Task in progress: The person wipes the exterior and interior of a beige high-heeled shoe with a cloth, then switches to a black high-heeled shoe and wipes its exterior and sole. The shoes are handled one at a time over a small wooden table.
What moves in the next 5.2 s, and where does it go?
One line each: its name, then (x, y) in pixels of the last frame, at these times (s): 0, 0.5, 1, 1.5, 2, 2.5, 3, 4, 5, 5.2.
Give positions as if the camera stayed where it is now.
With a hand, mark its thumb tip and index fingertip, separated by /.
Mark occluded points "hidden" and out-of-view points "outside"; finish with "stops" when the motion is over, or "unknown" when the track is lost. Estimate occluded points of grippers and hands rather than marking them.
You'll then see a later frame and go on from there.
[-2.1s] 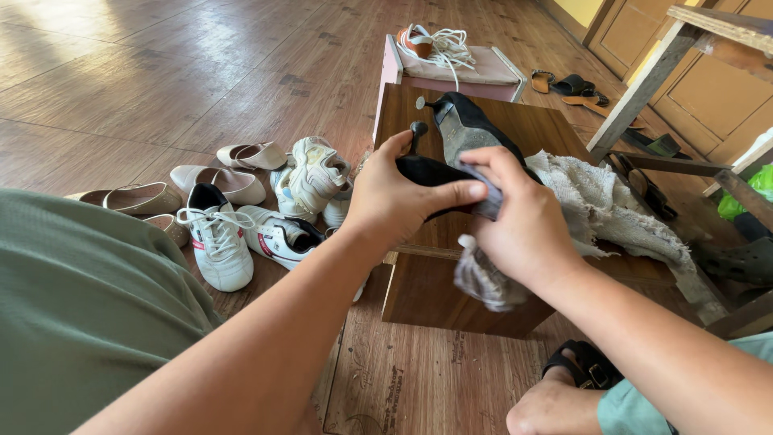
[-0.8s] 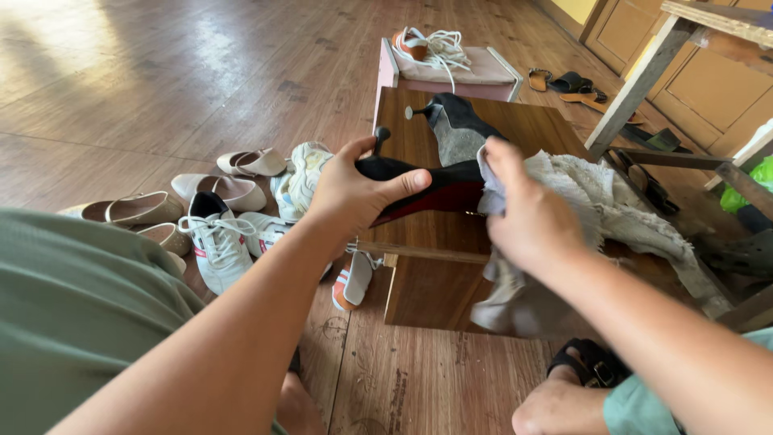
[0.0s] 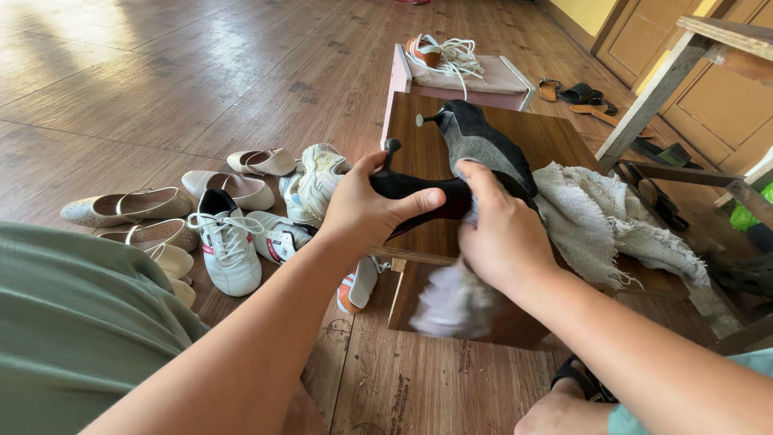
black high-heeled shoe with red lining: (444, 197) (452, 195) (441, 195) (433, 200) (447, 199) (457, 197) (415, 201) (401, 210) (427, 207) (412, 212)
grey wiping cloth: (461, 280) (496, 266) (434, 278) (430, 289) (480, 250) (473, 267) (400, 281) (397, 288) (467, 248) (427, 290)
left hand: (440, 205)/(382, 157) (444, 211)/(389, 150) (448, 217)/(396, 145) (448, 204)/(399, 145) (454, 190)/(401, 140) (453, 189)/(400, 140) (417, 144)/(404, 143) (339, 133)/(402, 158) (336, 144)/(387, 162) (333, 150)/(390, 167)
right hand: (481, 225)/(472, 166) (504, 222)/(483, 166) (486, 217)/(469, 166) (444, 234)/(437, 169) (483, 226)/(471, 163) (507, 221)/(490, 163) (442, 223)/(422, 156) (432, 233)/(418, 160) (475, 221)/(471, 166) (446, 229)/(436, 166)

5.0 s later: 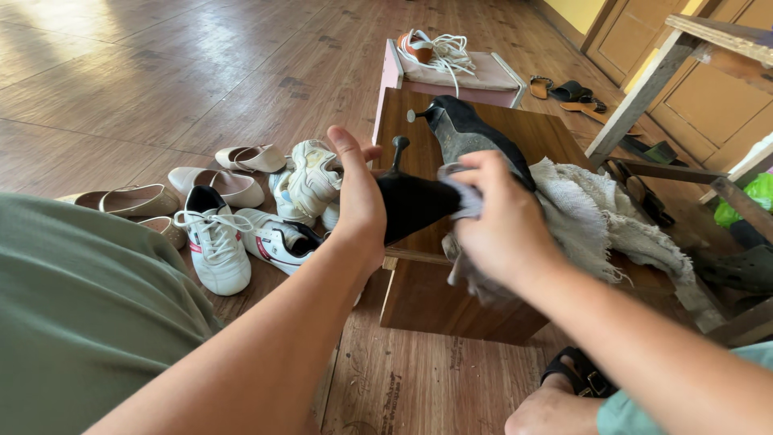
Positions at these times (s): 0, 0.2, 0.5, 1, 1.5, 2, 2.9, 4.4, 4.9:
black high-heeled shoe with red lining: (425, 202) (410, 206) (439, 198) (430, 199) (449, 204) (420, 196) (411, 187) (438, 176) (445, 192)
grey wiping cloth: (465, 242) (426, 283) (475, 256) (445, 278) (533, 288) (426, 277) (456, 248) (463, 253) (435, 270)
left hand: (335, 137)/(385, 156) (332, 143)/(389, 161) (338, 136)/(391, 162) (356, 133)/(391, 162) (360, 134)/(391, 169) (323, 140)/(404, 159) (314, 124)/(421, 143) (336, 117)/(466, 139) (356, 110)/(443, 152)
right hand: (473, 215)/(470, 160) (445, 223)/(435, 160) (520, 198)/(540, 140) (489, 222)/(481, 166) (530, 218)/(544, 150) (461, 209)/(462, 140) (455, 206)/(404, 127) (450, 206)/(480, 141) (435, 222)/(433, 165)

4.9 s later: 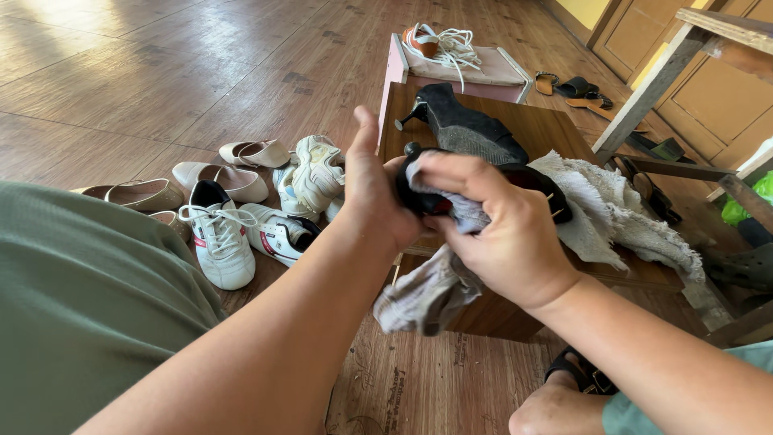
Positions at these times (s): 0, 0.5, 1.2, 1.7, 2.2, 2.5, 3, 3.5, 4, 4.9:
black high-heeled shoe with red lining: (447, 190) (442, 195) (446, 198) (426, 194) (431, 206) (421, 213) (417, 195) (436, 160) (417, 170) (412, 186)
grey wiping cloth: (437, 268) (476, 227) (537, 243) (530, 266) (524, 272) (506, 286) (523, 264) (523, 284) (511, 281) (503, 297)
left hand: (357, 106)/(445, 149) (370, 116)/(436, 156) (412, 161)/(417, 170) (351, 153)/(377, 171) (360, 165)/(369, 177) (361, 169)/(367, 174) (340, 154)/(367, 169) (364, 167)/(348, 98) (380, 139)/(355, 151) (362, 160)/(337, 187)
right hand: (437, 219)/(435, 161) (471, 236)/(472, 155) (539, 220)/(531, 131) (545, 228)/(552, 159) (547, 236)/(559, 175) (526, 254)/(519, 188) (528, 225)/(537, 161) (523, 239)/(521, 194) (522, 236)/(524, 186) (514, 225)/(512, 161)

